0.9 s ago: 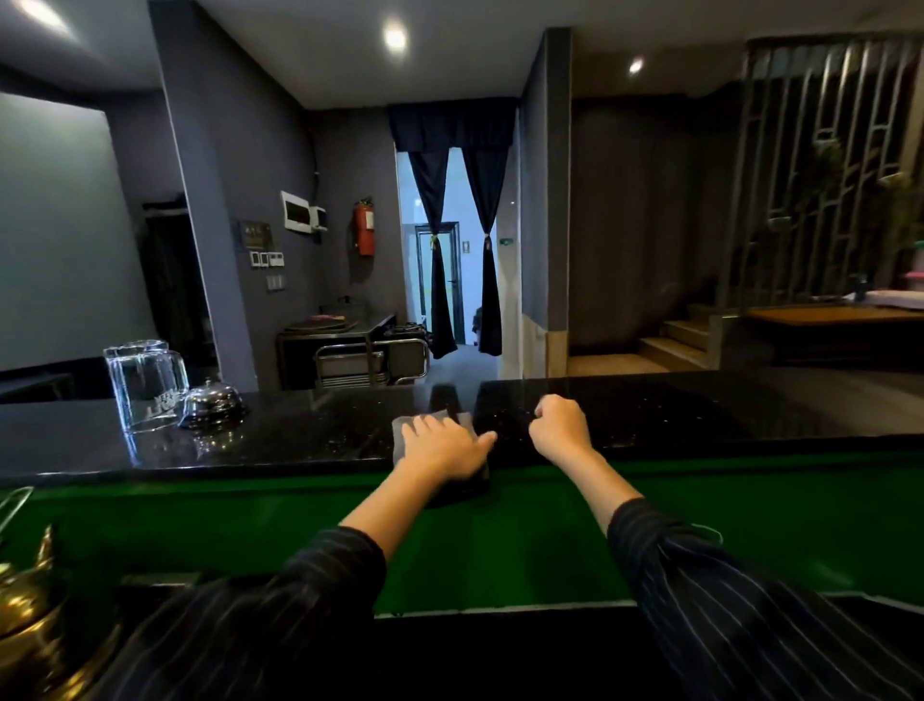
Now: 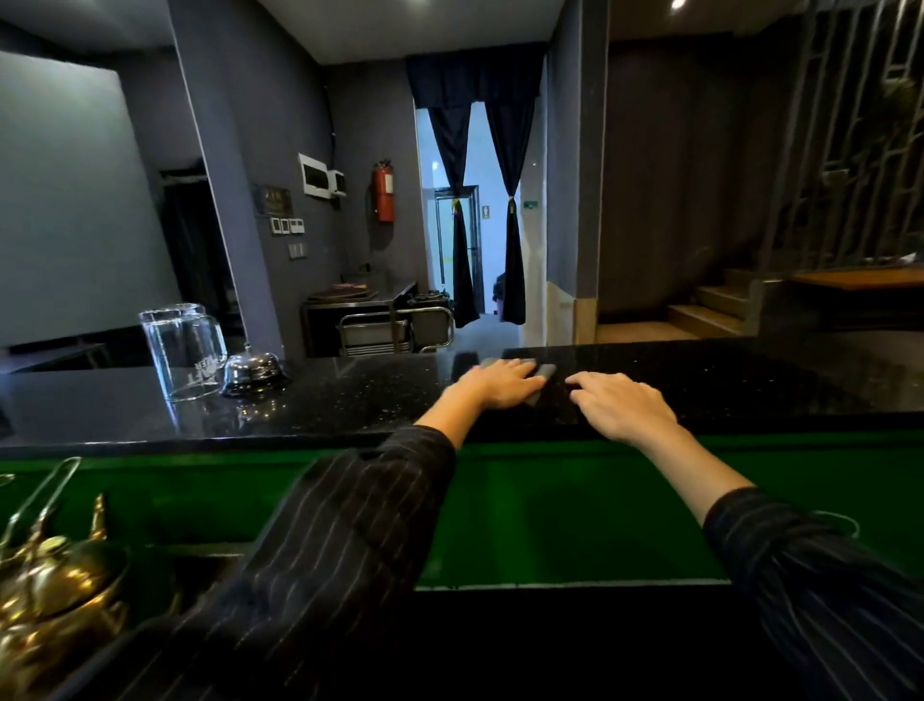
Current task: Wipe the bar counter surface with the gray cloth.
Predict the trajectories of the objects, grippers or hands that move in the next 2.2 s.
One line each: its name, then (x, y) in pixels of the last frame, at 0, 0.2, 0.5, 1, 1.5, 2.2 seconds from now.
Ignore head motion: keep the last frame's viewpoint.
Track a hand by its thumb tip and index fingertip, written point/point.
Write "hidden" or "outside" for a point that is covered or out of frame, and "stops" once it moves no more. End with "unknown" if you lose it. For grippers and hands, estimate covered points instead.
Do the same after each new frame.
gray cloth: (514, 382) (371, 393) (392, 395) (564, 402) (730, 379) (588, 405)
left hand: (544, 378)/(529, 366) (406, 380)/(394, 365) (431, 393)/(411, 373) (614, 391)/(585, 369) (795, 392)/(756, 360) (574, 418)/(583, 405)
right hand: (579, 386)/(569, 376) (578, 384)/(569, 377) (573, 381)/(566, 379) (779, 380)/(778, 383) (790, 400)/(794, 359) (598, 425)/(595, 414)

